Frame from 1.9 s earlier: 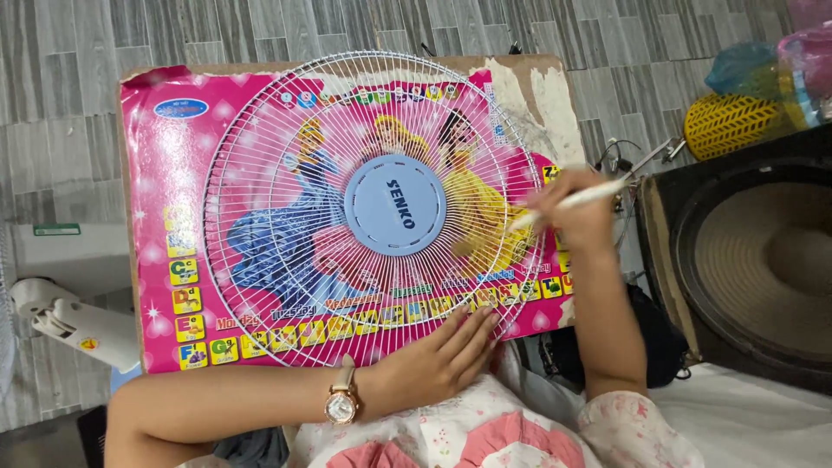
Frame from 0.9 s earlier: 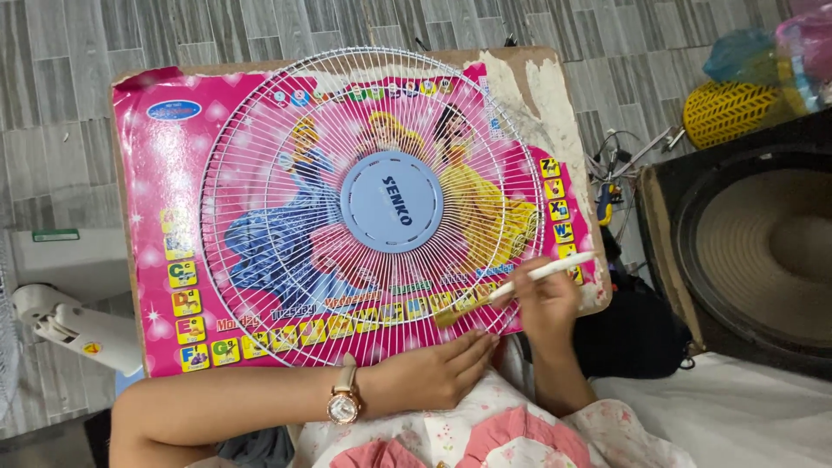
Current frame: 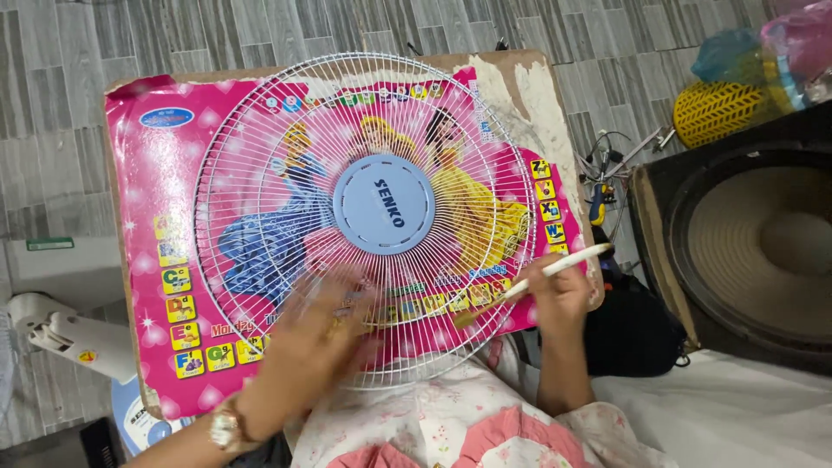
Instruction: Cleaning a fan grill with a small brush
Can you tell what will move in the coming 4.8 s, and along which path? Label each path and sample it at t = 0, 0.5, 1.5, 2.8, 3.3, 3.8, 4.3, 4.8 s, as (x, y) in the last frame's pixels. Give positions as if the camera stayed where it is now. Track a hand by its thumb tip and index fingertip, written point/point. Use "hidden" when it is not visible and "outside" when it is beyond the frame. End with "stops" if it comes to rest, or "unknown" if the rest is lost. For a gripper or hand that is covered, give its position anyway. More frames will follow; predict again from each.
white wire fan grill with blue center cap: (383, 205) (383, 201) (397, 191) (400, 192) (401, 191) (401, 191) (399, 191) (395, 204)
small white-handled brush: (533, 281) (551, 273) (525, 283) (541, 233) (521, 236) (546, 213) (558, 255) (539, 312)
left hand: (372, 334)/(376, 291) (306, 279)/(268, 203) (442, 355)/(440, 322) (441, 354)/(440, 323) (439, 354)/(441, 324) (438, 351)/(440, 324) (440, 354)/(438, 321) (420, 335)/(385, 324)
right hand: (543, 266)/(544, 266) (550, 248)/(539, 239) (541, 268)/(539, 268) (546, 226)/(556, 218) (538, 220)/(562, 212) (543, 210)/(572, 203) (558, 241)/(548, 213) (542, 297)/(533, 285)

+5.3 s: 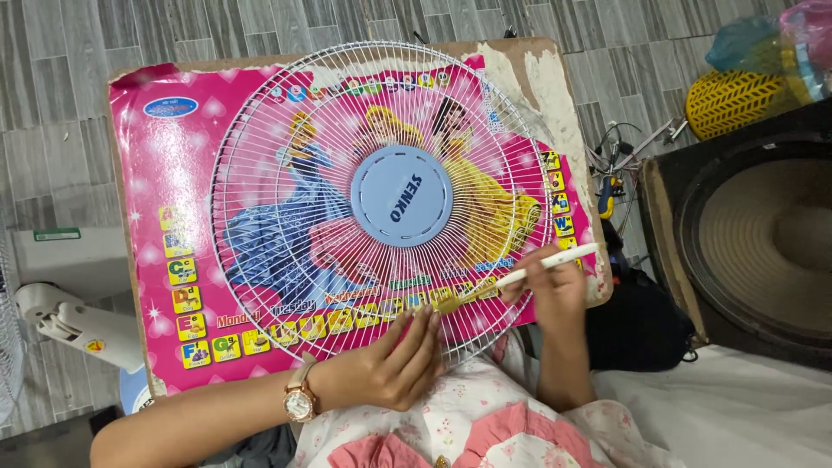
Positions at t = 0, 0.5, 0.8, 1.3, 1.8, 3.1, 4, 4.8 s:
small white-handled brush: (517, 276) (587, 241) (591, 240) (517, 268) (581, 210) (544, 250) (563, 248) (581, 253)
left hand: (443, 358)/(438, 330) (444, 361)/(437, 330) (444, 362)/(438, 329) (443, 358)/(439, 329) (446, 360)/(442, 328) (440, 331)/(431, 281) (431, 317)/(426, 277) (436, 320)/(432, 280)
right hand: (536, 257)/(528, 260) (594, 233)/(587, 234) (592, 233)/(587, 232) (544, 245)/(536, 248) (582, 202)/(575, 204) (547, 230)/(559, 247) (581, 233)/(572, 241) (588, 243)/(578, 253)

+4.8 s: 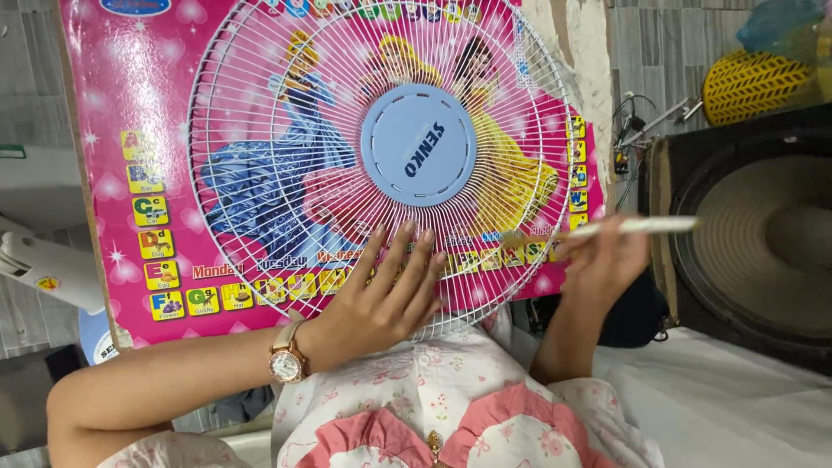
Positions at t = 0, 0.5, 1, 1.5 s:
small white-handled brush: (601, 230) (586, 244) (659, 225) (574, 237)
left hand: (441, 292)/(441, 248) (441, 293)/(441, 249) (437, 318)/(437, 252) (322, 279)/(277, 193)
right hand: (611, 221)/(596, 229) (595, 239)/(579, 248) (671, 204)/(652, 207) (571, 226)/(565, 216)

